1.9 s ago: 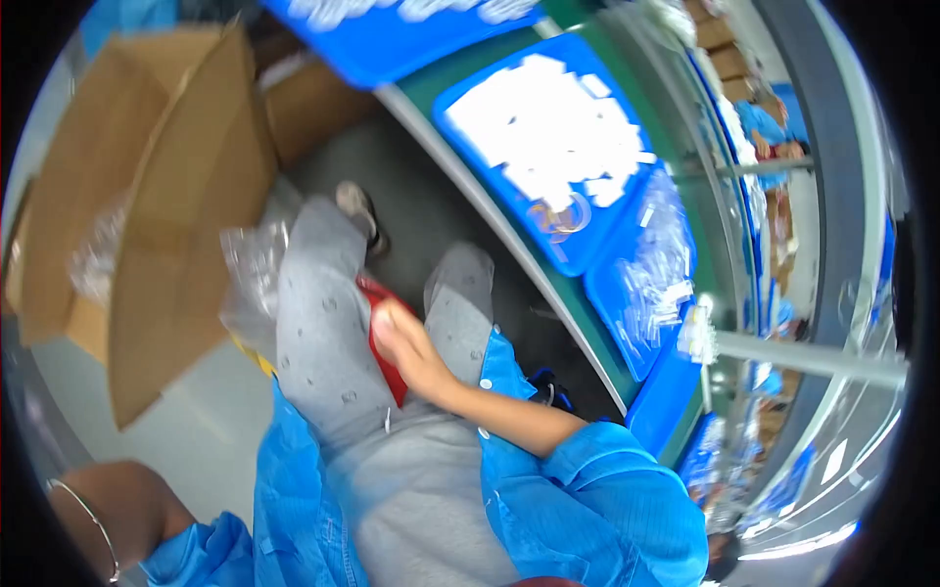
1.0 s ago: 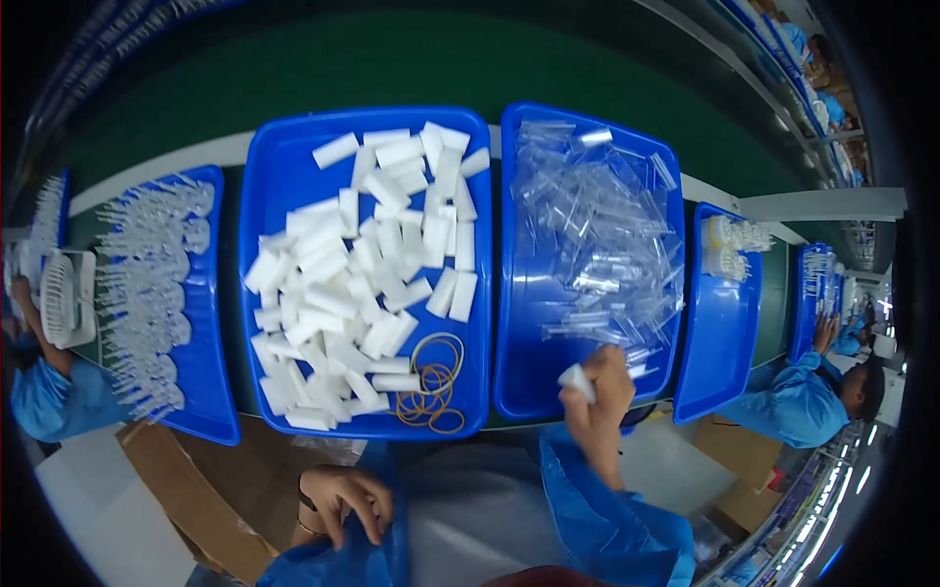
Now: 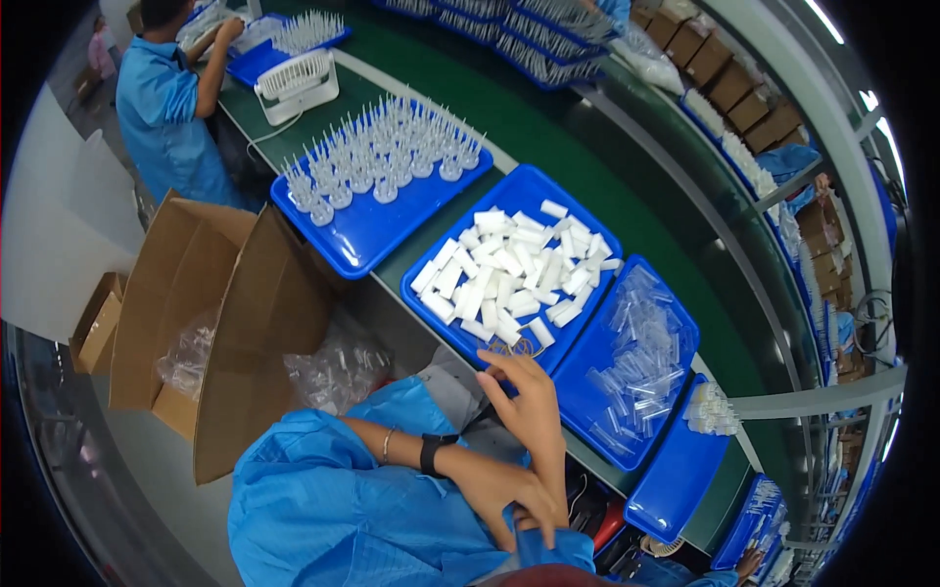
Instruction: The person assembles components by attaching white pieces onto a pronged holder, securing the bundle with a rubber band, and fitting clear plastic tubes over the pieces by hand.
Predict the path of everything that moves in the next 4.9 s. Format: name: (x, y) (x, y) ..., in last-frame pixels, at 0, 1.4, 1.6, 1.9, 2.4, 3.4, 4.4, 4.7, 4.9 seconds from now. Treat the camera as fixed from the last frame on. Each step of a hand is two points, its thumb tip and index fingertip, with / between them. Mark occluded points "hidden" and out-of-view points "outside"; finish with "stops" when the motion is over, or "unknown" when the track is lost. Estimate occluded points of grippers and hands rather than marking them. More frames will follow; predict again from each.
clear pronged holder: hidden (387, 191) (425, 246) (448, 292) (482, 341) (487, 366) stops
white foam piece: hidden hidden hidden hidden (581, 333) (570, 387) (534, 410) (506, 399) (488, 390)
left hand: (509, 548)/(550, 537) (394, 215)/(383, 186) (428, 270)/(422, 223) (448, 310)/(453, 261) (467, 353)/(478, 308) (472, 376)/(484, 335) (469, 391)/(487, 352) (473, 385)/(489, 350) (475, 385)/(491, 355)
right hand: (485, 379)/(487, 355) (531, 292)/(538, 260) (521, 266)/(523, 238) (537, 265)/(540, 239) (590, 336)/(584, 320) (566, 407)/(585, 393) (540, 424)/(553, 405) (515, 417)/(527, 400) (499, 414)/(511, 394)

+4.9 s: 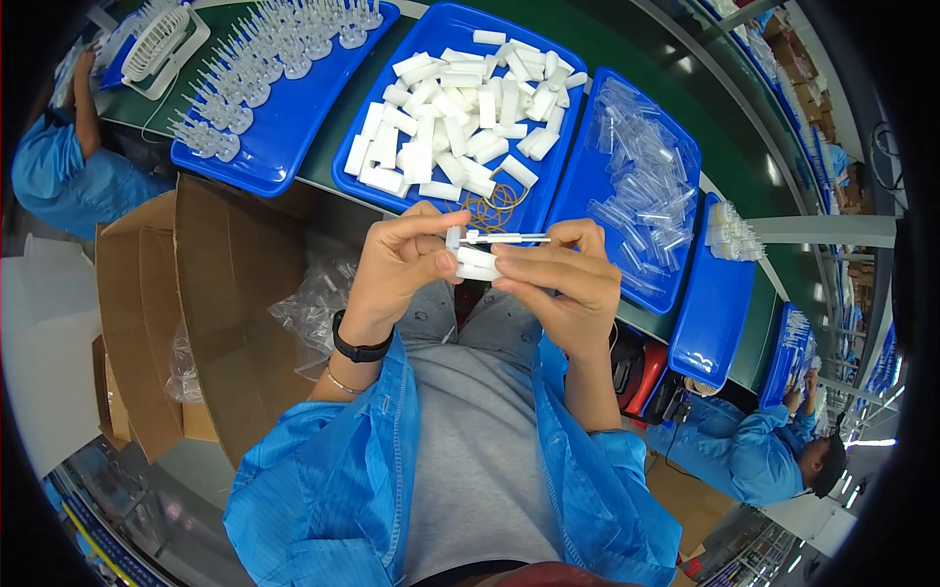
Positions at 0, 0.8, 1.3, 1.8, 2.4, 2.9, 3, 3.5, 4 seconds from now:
clear pronged holder: (464, 244) (425, 206) (439, 215) (433, 217) (458, 227) (475, 237) (477, 241) (413, 198) (428, 212)
white foam piece: (477, 266) (442, 220) (461, 234) (455, 235) (476, 243) (495, 256) (496, 260) (435, 206) (448, 222)
white foam piece: hidden (497, 171) (523, 217) (539, 219) (523, 231) (493, 243) (493, 246) (425, 191) hidden
left hand: (459, 263)/(467, 219) (402, 215)/(414, 177) (425, 231)/(424, 186) (423, 236)/(422, 191) (447, 243)/(446, 198) (467, 250)/(472, 209) (470, 253)/(474, 211) (396, 207)/(401, 175) (415, 226)/(419, 187)
right hand: (501, 292)/(507, 262) (513, 187)/(510, 166) (555, 218)/(548, 195) (571, 217)/(566, 201) (552, 238)/(552, 222) (522, 248)/(523, 230) (521, 251)/(521, 233) (542, 173)/(549, 134) (520, 171)/(523, 146)

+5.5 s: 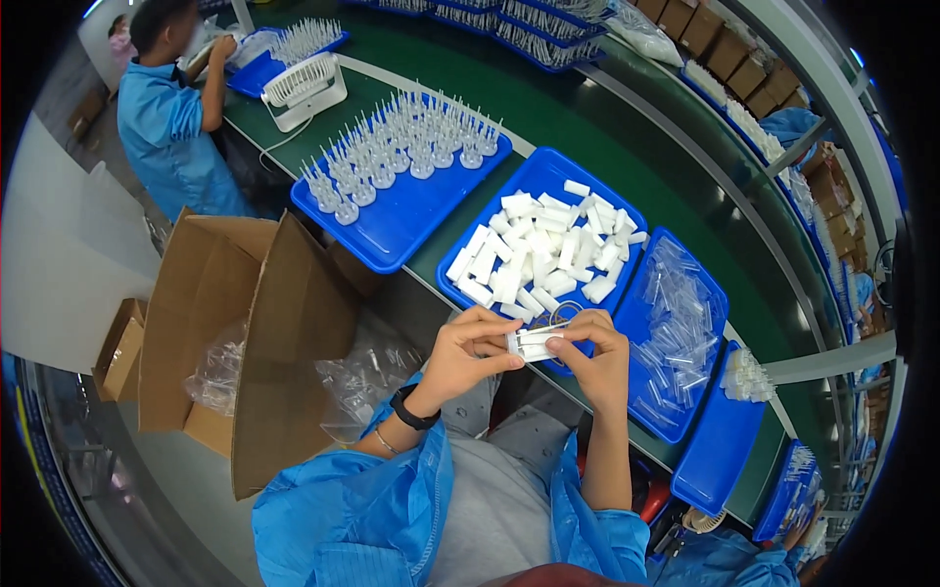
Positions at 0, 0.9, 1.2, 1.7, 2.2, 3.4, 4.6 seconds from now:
clear pronged holder: (523, 343) (509, 320) (494, 317) (498, 320) (500, 324) (516, 338) (514, 331)
white foam piece: hidden hidden hidden (566, 292) (597, 289) (563, 338) (527, 330)
left hand: (517, 360)/(521, 322) (499, 330)/(507, 303) (481, 318)/(489, 293) (481, 321)/(491, 298) (483, 323)/(491, 300) (504, 355)/(507, 317) (501, 334)/(508, 307)
right hand: (551, 344)/(557, 336) (587, 315)/(593, 288) (568, 296)/(568, 279) (577, 298)/(582, 291) (597, 301)/(597, 295) (585, 328)/(576, 322) (553, 325)/(551, 313)

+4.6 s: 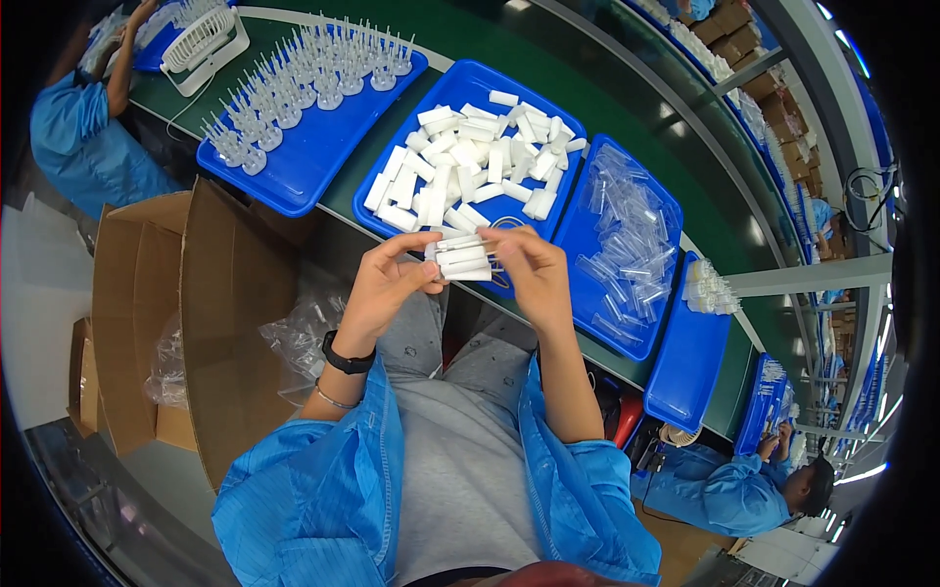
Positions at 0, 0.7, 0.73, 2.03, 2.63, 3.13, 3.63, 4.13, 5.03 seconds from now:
clear pronged holder: (446, 258) (427, 241) (424, 242) (454, 265) (447, 261) (453, 265) (458, 286) (452, 307) (461, 288)
white foam piece: hidden hidden hidden (487, 261) (463, 263) hidden hidden hidden hidden
left hand: (432, 264)/(437, 233) (414, 253)/(413, 219) (412, 251)/(411, 219) (441, 281)/(441, 239) (432, 262)/(440, 237) (425, 251)/(448, 246) (430, 266)/(465, 266) (411, 278)/(446, 274) (439, 288)/(453, 257)
right hand: (490, 247)/(486, 233) (490, 223)/(492, 213) (487, 224)/(489, 215) (506, 253)/(499, 240) (494, 256)/(490, 234) (505, 246)/(493, 208) (506, 272)/(497, 214) (504, 333)/(471, 251) (587, 274)/(591, 256)

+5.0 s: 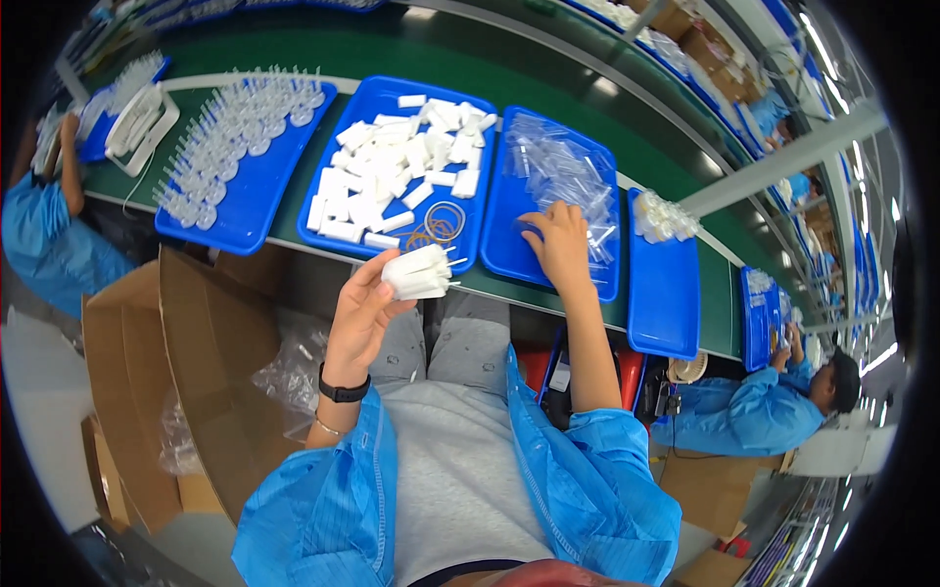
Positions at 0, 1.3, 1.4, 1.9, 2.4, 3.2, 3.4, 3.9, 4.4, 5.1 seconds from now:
clear pronged holder: (407, 276) (428, 275) (422, 273) (423, 272) (425, 273) (425, 272) (422, 270) (418, 270) (412, 274) (408, 274)
left hand: (386, 280)/(394, 252) (420, 279)/(418, 258) (414, 275)/(413, 257) (413, 271)/(415, 255) (416, 275)/(416, 257) (429, 286)/(424, 260) (431, 282)/(425, 257) (424, 270)/(424, 255) (421, 276)/(419, 257) (379, 264)/(410, 244)
right hand: (531, 236)/(528, 218) (480, 276)/(477, 243) (486, 267)/(488, 233) (483, 265)/(490, 229) (480, 282)/(487, 247) (470, 284)/(473, 253) (469, 286)/(475, 253) (471, 277)/(476, 250) (467, 280)/(471, 251) (460, 279)/(460, 247)

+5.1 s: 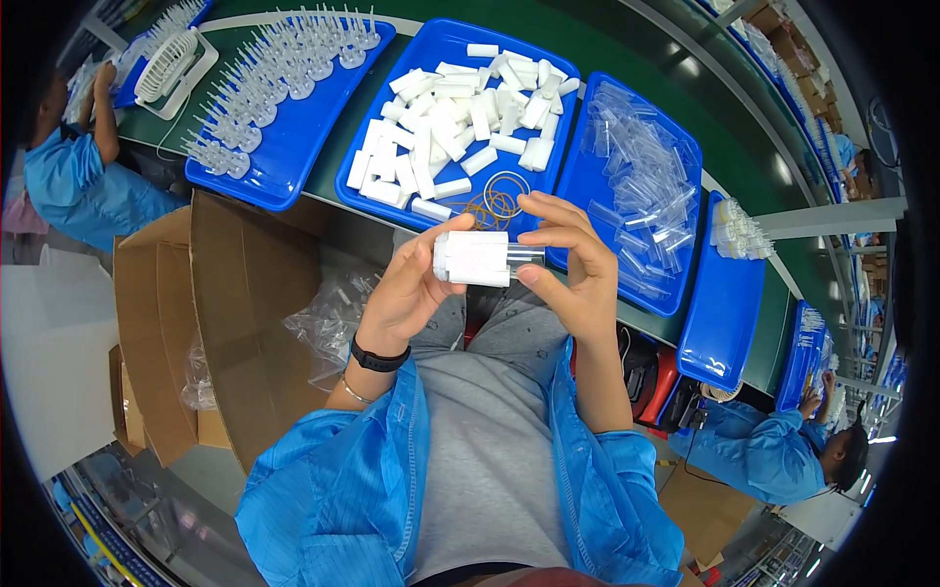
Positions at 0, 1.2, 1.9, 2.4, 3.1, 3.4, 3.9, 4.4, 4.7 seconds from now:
clear pronged holder: (455, 257) (478, 259) (477, 252) (478, 256) (476, 260) stops
clear plastic tube: hidden hidden (570, 243) (557, 258) (526, 252) (511, 261) (534, 254) (533, 260) (532, 265)
left hand: (422, 244)/(463, 220) (449, 241)/(478, 230) (475, 264)/(476, 230) (477, 266)/(480, 233) (481, 269)/(483, 241) (476, 271)/(482, 244) (486, 281)/(487, 249) stops
right hand: (514, 277)/(520, 240) (556, 265)/(558, 231) (597, 250)/(590, 233) (583, 254)/(572, 240) (524, 274)/(527, 228) (528, 283)/(529, 243) (537, 268)/(556, 232) (538, 281)/(559, 248) (536, 286)/(557, 254)

